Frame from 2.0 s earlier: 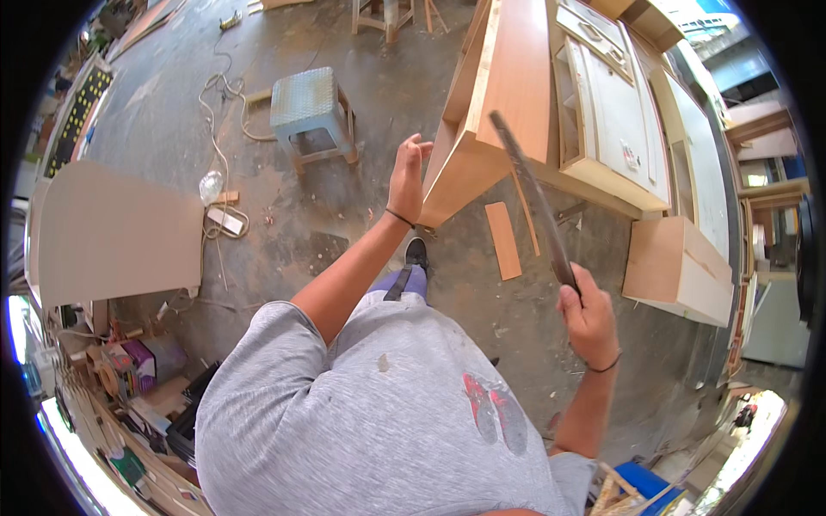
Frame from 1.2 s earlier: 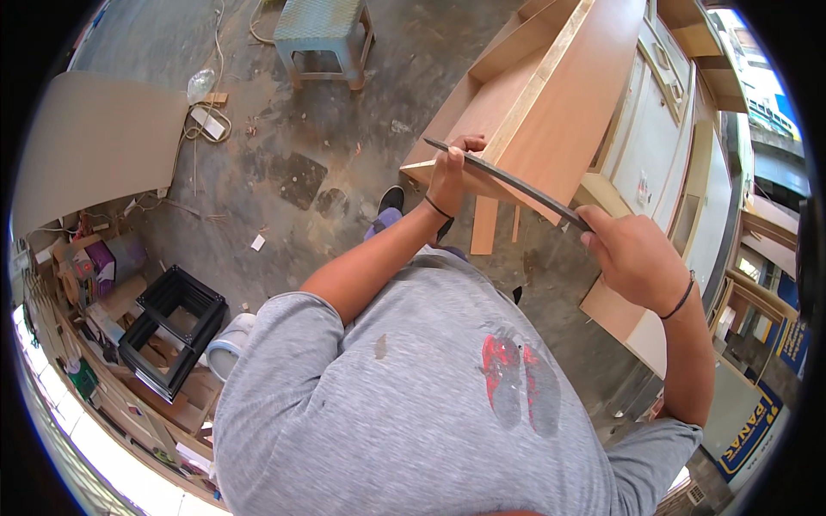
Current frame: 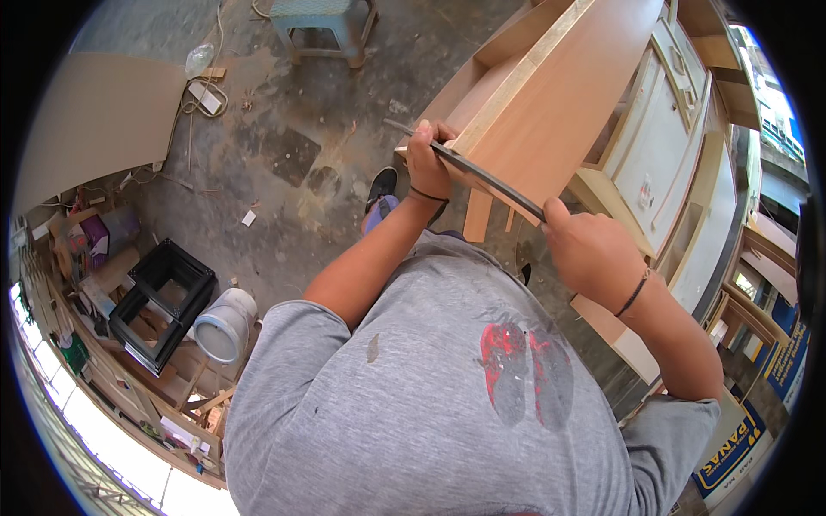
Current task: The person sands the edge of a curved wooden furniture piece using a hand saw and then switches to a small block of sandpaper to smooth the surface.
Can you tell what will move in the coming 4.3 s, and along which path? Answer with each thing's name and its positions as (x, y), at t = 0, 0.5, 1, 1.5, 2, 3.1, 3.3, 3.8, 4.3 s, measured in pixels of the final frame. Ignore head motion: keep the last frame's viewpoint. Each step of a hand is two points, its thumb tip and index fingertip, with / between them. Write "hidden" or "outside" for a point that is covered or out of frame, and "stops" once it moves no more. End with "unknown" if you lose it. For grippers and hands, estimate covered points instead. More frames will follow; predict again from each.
long metal file with green handle: (475, 169) (465, 162) (478, 154) (482, 167) (497, 170) (493, 168) (485, 169) (487, 176) (520, 176)
left hand: (421, 123)/(452, 147) (417, 118)/(446, 139) (418, 103)/(440, 117) (429, 113)/(438, 116) (412, 105)/(427, 103) (416, 107)/(414, 98) (409, 107)/(412, 97) (397, 109)/(410, 101) (419, 122)/(430, 106)
right hand: (556, 233)/(565, 229) (539, 226)/(547, 219) (548, 213)/(553, 203) (548, 226)/(554, 216) (568, 228)/(578, 217) (562, 216)/(570, 203) (548, 217)/(556, 206) (552, 226)/(558, 211) (613, 201)/(613, 188)

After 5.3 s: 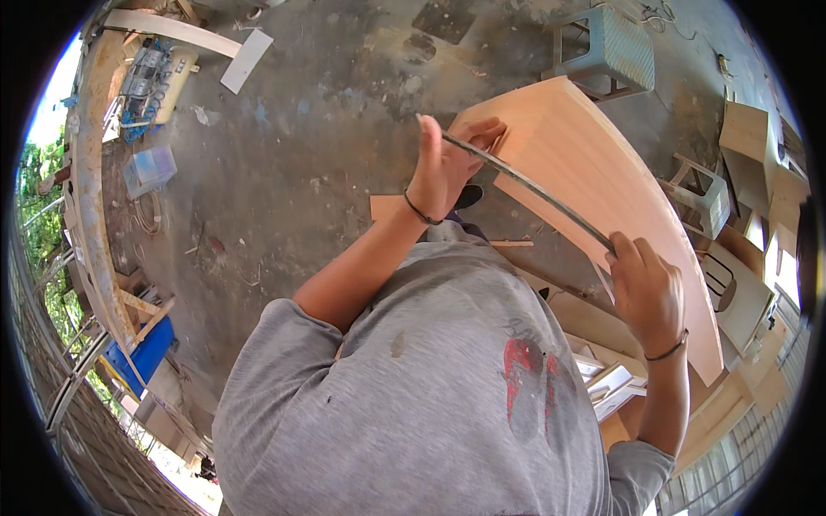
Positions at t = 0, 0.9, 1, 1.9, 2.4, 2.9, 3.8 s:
long metal file with green handle: (529, 184) (536, 205) (536, 203) (536, 188) (543, 181) (557, 166) (599, 159)
left hand: (408, 115)/(498, 119) (419, 119)/(509, 132) (422, 119)/(510, 132) (456, 118)/(496, 128) (453, 110)/(467, 104) (458, 102)/(459, 75) (426, 116)/(436, 85)
right hand: (612, 260)/(614, 244) (619, 279)/(621, 254) (622, 278)/(623, 252) (613, 249)/(625, 249) (625, 253)/(623, 229) (653, 242)/(617, 201) (689, 239)/(671, 194)

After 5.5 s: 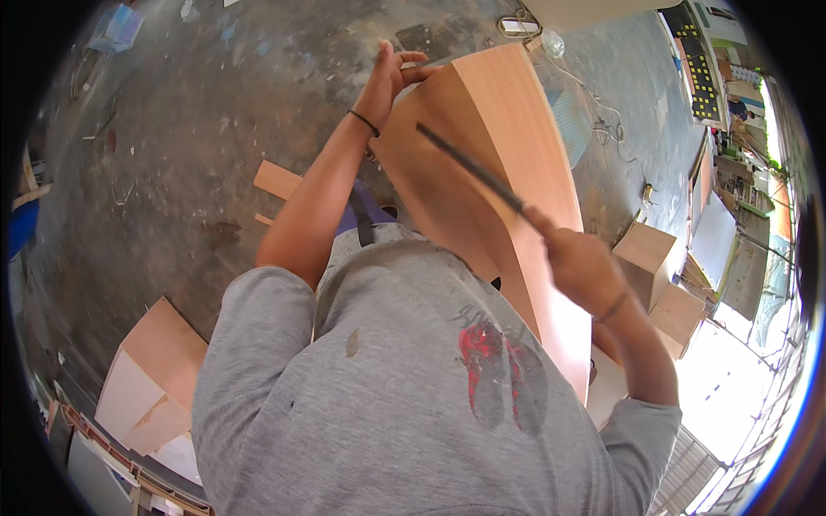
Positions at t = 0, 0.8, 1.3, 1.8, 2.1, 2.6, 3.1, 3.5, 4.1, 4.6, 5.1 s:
long metal file with green handle: (480, 173) (513, 201) (532, 181) (498, 98) (517, 116) (475, 65) (498, 94) (485, 52) (541, 9) (580, 219) (584, 251)
left hand: (380, 40)/(425, 57) (372, 39)/(411, 53) (406, 71)/(427, 67) (409, 88)/(426, 72) (377, 76)/(419, 73) (369, 74)/(421, 75) (365, 74)/(415, 75) (368, 75)/(418, 76) (434, 90)/(442, 88) (470, 92)/(419, 60) (493, 185)/(478, 158)
right hand: (558, 246)/(534, 206) (560, 280)/(546, 242) (600, 255)/(586, 214) (606, 123)/(547, 95) (628, 139)/(565, 108) (597, 95)/(533, 66) (614, 137)/(552, 98) (596, 100)/(533, 61) (622, 97)/(595, 41) (608, 305)/(601, 284) (590, 325)/(591, 305)

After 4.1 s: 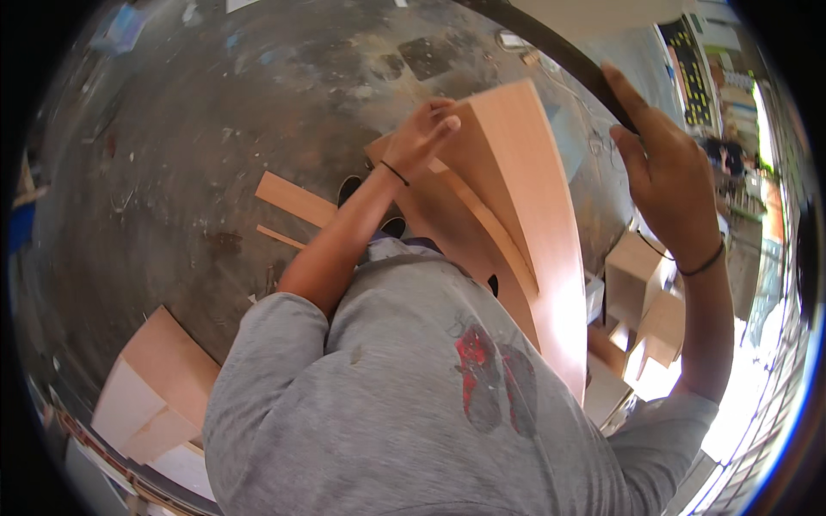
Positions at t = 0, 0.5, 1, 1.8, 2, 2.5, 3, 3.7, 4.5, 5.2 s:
long metal file with green handle: (558, 46) (582, 237) (584, 265) (525, 223) (544, 213) (514, 239) (547, 249) (540, 276) (532, 313) (535, 339)
left hand: (447, 114)/(453, 109) (483, 117)/(434, 83) (501, 205)/(487, 180) (540, 116)/(531, 83) (546, 117)/(537, 81) (549, 124)/(540, 84) (546, 124)/(533, 86) (514, 104)/(509, 65) (561, 203)/(560, 160) (550, 203)/(539, 174)
right hand: (626, 132)/(605, 79) (607, 315)/(600, 296) (589, 333)/(590, 314) (583, 271)/(565, 240) (594, 275)/(574, 241) (574, 295)/(555, 261) (589, 319)/(575, 284) (574, 339)/(566, 310) (559, 358)/(550, 335) (561, 378)/(552, 358)

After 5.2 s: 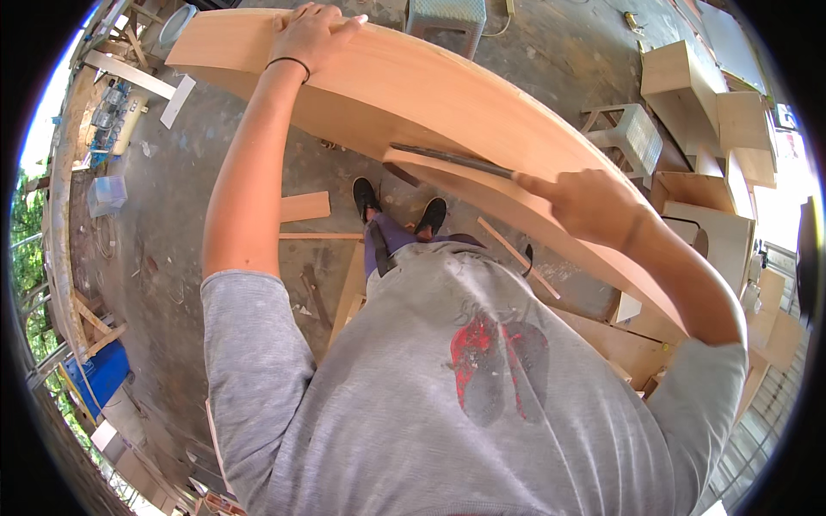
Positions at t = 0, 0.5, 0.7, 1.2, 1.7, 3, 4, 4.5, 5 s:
long metal file with green handle: (465, 160) (513, 179) (528, 206) (546, 218) (577, 75) (461, 108) (506, 137) (512, 192) (552, 191)
left hand: (356, 29)/(331, 23) (350, 21)/(327, 18) (347, 20)/(327, 18) (353, 18)/(329, 1) (465, 119)/(408, 103) (356, 5)/(341, 13) (467, 42)/(443, 41) (457, 36)/(427, 36) (444, 35)/(417, 35)
right hand: (566, 200)/(527, 176) (609, 234)/(575, 207) (611, 249)/(583, 229) (628, 269)/(606, 244) (638, 196)/(628, 155) (595, 154)/(530, 124) (625, 181)/(570, 154) (605, 204)/(565, 185) (642, 228)/(604, 208)

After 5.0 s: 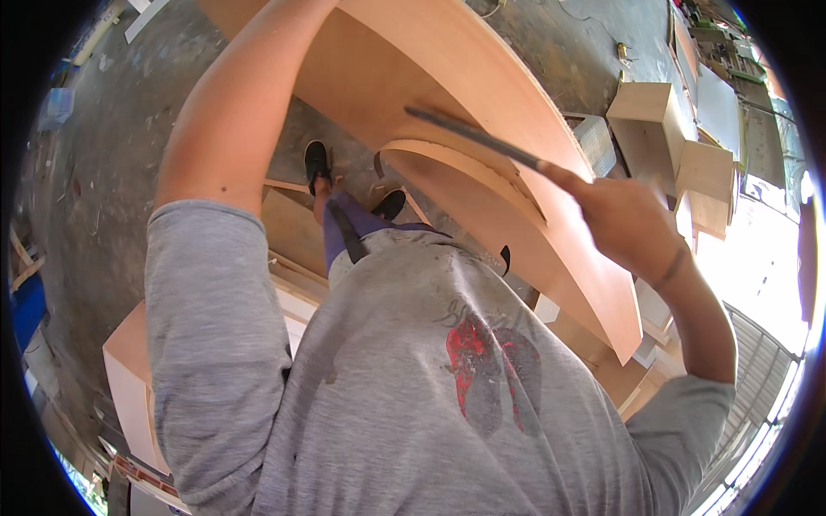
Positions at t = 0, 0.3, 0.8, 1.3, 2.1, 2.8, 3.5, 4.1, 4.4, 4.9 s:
long metal file with green handle: (485, 139) (494, 161) (512, 191) (551, 218) (545, 237) (566, 256) (578, 283) (549, 212) (553, 220) (561, 247)
left hand: outside outside outside outside (549, 104)/(522, 91) (543, 96)/(517, 87) (559, 105)/(528, 87) (574, 122)/(546, 102) stops
right hand: (589, 204)/(546, 171) (585, 229)/(548, 196) (591, 250)/(565, 220) (607, 273)/(612, 268) (590, 271)/(594, 265) (604, 293)/(610, 291) (612, 317)/(618, 313) (603, 246)/(608, 242) (615, 257)/(617, 250) (609, 282)/(612, 278)

